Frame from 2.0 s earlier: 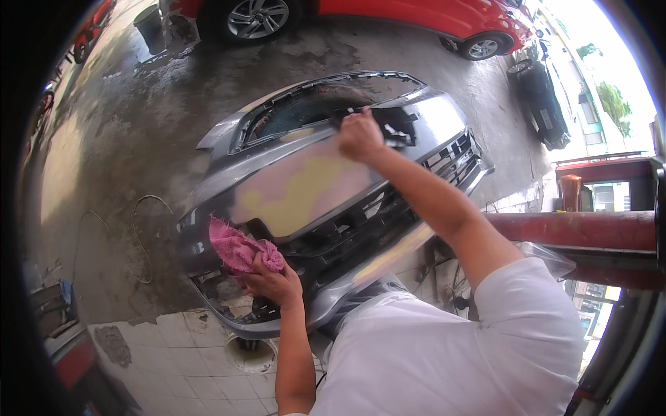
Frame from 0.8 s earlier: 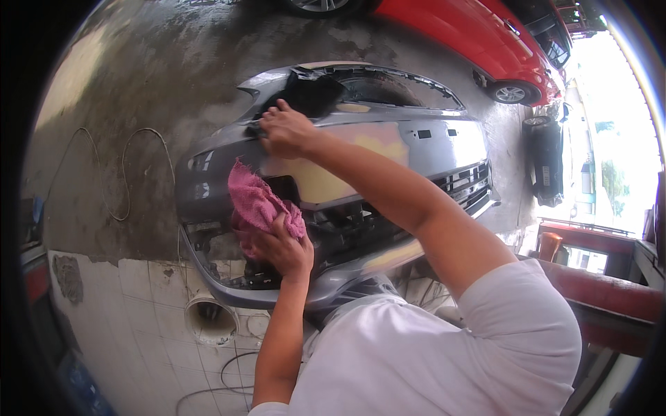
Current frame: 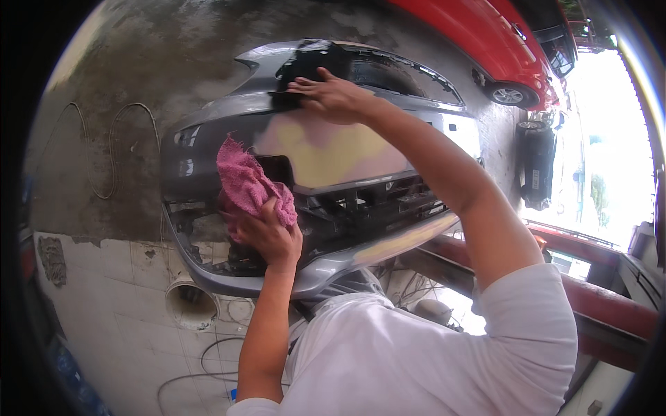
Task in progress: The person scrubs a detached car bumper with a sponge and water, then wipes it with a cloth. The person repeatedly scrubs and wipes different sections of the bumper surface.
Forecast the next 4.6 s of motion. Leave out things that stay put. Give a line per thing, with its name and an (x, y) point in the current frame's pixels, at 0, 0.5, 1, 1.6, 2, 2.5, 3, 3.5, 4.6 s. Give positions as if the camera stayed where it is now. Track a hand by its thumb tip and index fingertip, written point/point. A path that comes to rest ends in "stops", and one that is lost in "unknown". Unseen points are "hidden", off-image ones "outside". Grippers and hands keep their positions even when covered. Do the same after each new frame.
black sandpaper sheet: (311, 75) (255, 70) (318, 90) (275, 85) (370, 89) (224, 91) (267, 99) (276, 126) (222, 121)
pink cloth: (252, 188) (251, 192) (247, 190) (256, 199) (252, 191) (242, 204) (232, 224) (231, 220) (220, 227)
left hand: (291, 214)/(275, 196) (288, 211)/(272, 197) (288, 205)/(272, 194) (289, 224)/(276, 205) (283, 217)/(268, 202) (265, 216)/(250, 204) (241, 228)/(232, 224) (242, 226)/(230, 217) (225, 226)/(219, 217)
right hand: (306, 108)/(294, 91) (225, 116)/(229, 106) (270, 120)/(280, 96) (223, 139)/(238, 104) (322, 121)/(329, 92) (190, 146)/(197, 117) (232, 148)/(235, 109) (264, 191)/(247, 152) (191, 183)/(188, 153)

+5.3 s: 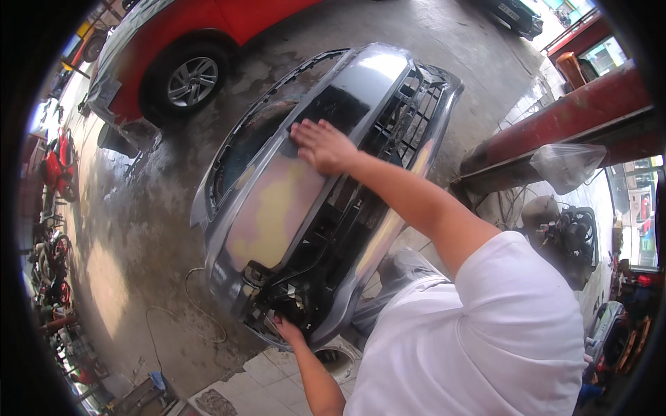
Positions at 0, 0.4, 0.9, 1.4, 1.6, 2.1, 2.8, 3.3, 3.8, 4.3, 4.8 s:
black sandpaper sheet: (331, 114) (316, 128) (318, 162) (294, 173) (319, 135) (317, 128) (259, 226) (261, 226) (259, 229) (268, 221) (333, 117)
pink cloth: (277, 319) (276, 321) (276, 321) (276, 325) (283, 331) (288, 330) (288, 327) (286, 319) (288, 316) (291, 317) (286, 323)
left hand: (280, 311)/(279, 307) (280, 317)/(278, 311) (278, 314)/(277, 313) (276, 320)/(274, 321) (289, 332)/(286, 334) (289, 329)/(287, 329) (288, 325)/(287, 325) (289, 316)/(282, 317) (294, 312)/(288, 314) (294, 313)/(285, 316) (288, 321)/(284, 322)
right hand: (299, 153)/(293, 132) (289, 173)/(279, 153) (310, 218)/(292, 196) (312, 226)/(287, 224) (360, 163)/(331, 175) (353, 151)/(325, 156) (285, 265)/(260, 266) (272, 261)/(245, 259) (278, 259)/(254, 263) (294, 257)/(270, 263) (356, 148)/(332, 139)

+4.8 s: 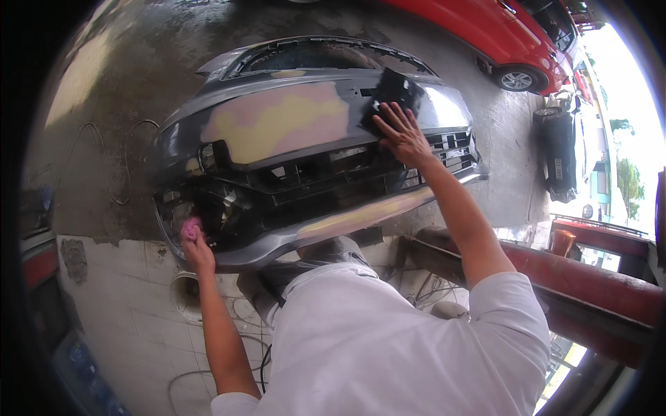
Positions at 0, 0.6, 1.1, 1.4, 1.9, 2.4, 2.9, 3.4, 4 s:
black sandpaper sheet: (391, 103) (317, 86) (270, 86) (130, 281) hidden hidden hidden hidden hidden
pink cloth: (191, 228) (185, 236) (179, 240) (159, 340) (146, 345) (172, 135) (164, 158) (212, 120) (380, 104)
left hand: (195, 228)/(190, 225) (186, 231)/(185, 227) (173, 256)/(176, 249) (160, 366)/(159, 353) (160, 346)/(144, 340) (180, 240)/(175, 218) (223, 231)/(215, 214) (213, 232)/(211, 229) (191, 221)/(189, 224)
right hand: (382, 140)/(374, 116) (288, 118)/(285, 95) (268, 99)/(271, 83) (157, 299)/(140, 299) (149, 340)/(157, 345) (160, 124)/(178, 101) (155, 181)/(158, 158) (201, 120)/(210, 101) (383, 92)/(392, 81)

